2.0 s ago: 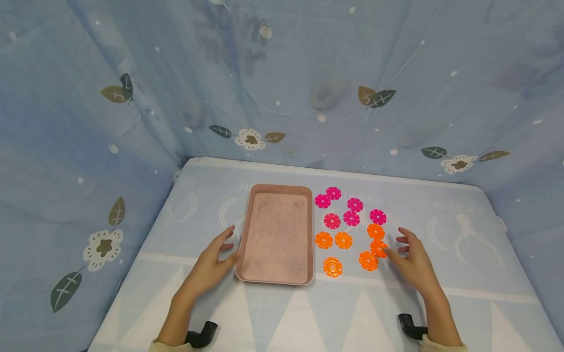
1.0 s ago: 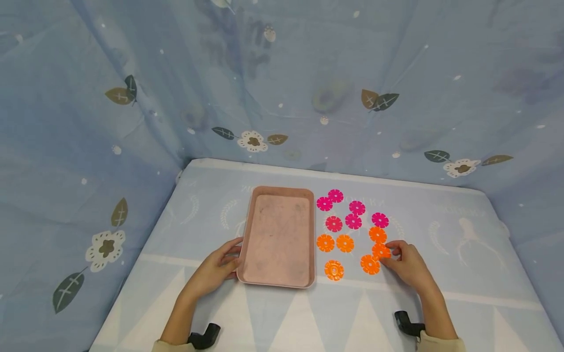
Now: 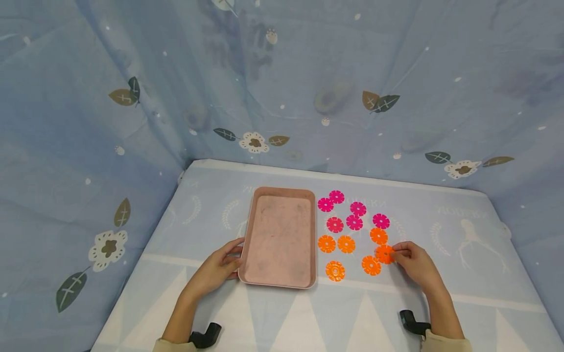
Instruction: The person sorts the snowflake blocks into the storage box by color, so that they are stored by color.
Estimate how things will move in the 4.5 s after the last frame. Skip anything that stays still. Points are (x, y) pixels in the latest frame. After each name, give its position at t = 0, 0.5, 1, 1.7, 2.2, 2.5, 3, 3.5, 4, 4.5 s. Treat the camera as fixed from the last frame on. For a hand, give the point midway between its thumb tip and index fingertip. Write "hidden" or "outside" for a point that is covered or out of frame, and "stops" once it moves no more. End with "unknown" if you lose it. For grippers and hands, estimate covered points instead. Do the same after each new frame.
orange snowflake block: (385, 254) (382, 251) (366, 233) (325, 201) (284, 192) (272, 195) (266, 202) stops
right hand: (391, 253) (389, 249) (370, 229) (328, 197) (287, 188) (276, 193) (270, 200) (271, 200) (280, 191) (307, 196)

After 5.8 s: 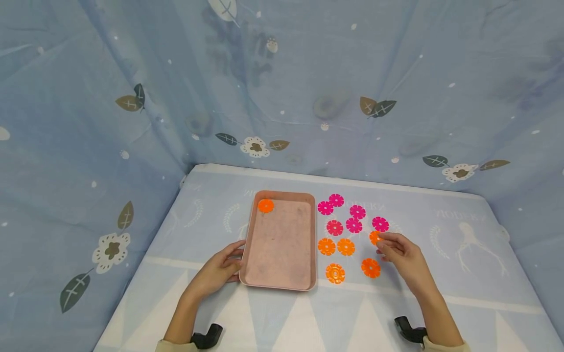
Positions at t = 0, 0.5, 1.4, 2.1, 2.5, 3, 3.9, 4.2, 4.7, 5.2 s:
orange snowflake block: (371, 268) (371, 268) (371, 267) (372, 267) (366, 254) (347, 228) (296, 191) (283, 194) (282, 205) (282, 207)
right hand: (376, 240) (372, 259) (374, 268) (378, 265) (370, 251) (352, 226) (300, 189) (287, 193) (284, 202) (286, 204)

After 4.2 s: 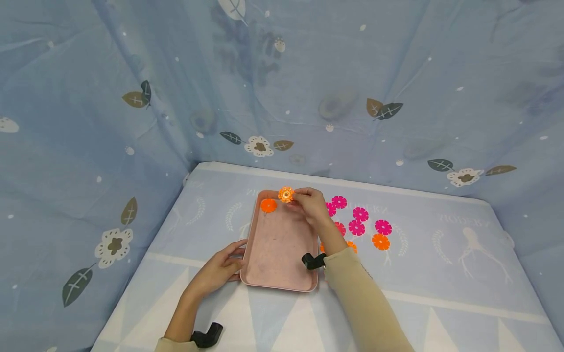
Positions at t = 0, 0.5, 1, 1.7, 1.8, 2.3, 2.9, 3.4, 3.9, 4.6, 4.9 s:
orange snowflake block: (286, 195) (285, 206) stops
right hand: (290, 193) (287, 202) (289, 204) (313, 197) (318, 200) (332, 208) (344, 225) (351, 234) (353, 238) (351, 241) (348, 247)

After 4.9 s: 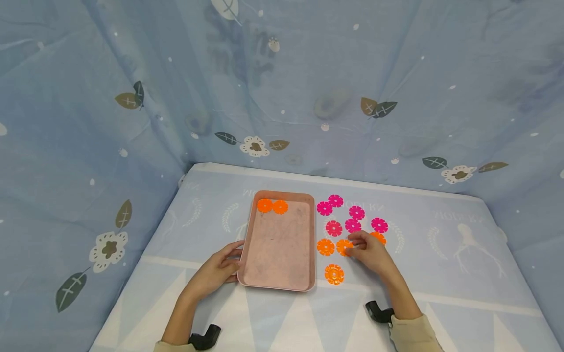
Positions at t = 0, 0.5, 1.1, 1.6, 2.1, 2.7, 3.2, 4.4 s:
orange snowflake block: (345, 247) (345, 246) (347, 248) (347, 246) (342, 238) (329, 220) (313, 206) (297, 207)
right hand: (345, 245) (344, 247) (350, 245) (350, 242) (346, 233) (333, 215) (317, 201) (302, 200)

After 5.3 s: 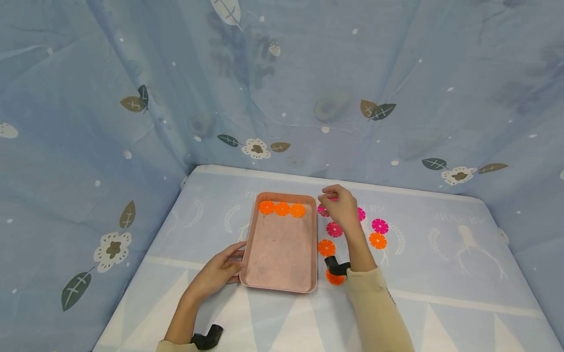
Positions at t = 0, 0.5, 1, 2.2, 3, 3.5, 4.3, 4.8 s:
orange snowflake block: (378, 241) (378, 241) (378, 241) (378, 241) (378, 240) (379, 241) (367, 220) (346, 211)
right hand: (319, 194) (339, 204) (366, 216) (382, 238) (381, 242) (385, 240) (372, 217) (350, 207)

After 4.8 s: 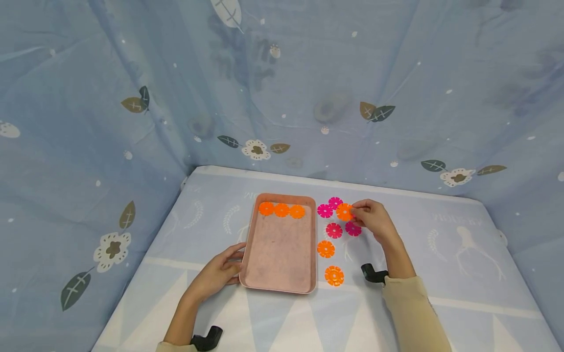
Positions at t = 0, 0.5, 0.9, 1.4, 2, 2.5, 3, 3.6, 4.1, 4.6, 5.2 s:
orange snowflake block: (345, 212) (315, 205) (287, 205) (267, 218) (263, 225) stops
right hand: (350, 209) (319, 201) (289, 203) (270, 214) (267, 219) (275, 213) (304, 212) (323, 227) (328, 238) (327, 246) (329, 247)

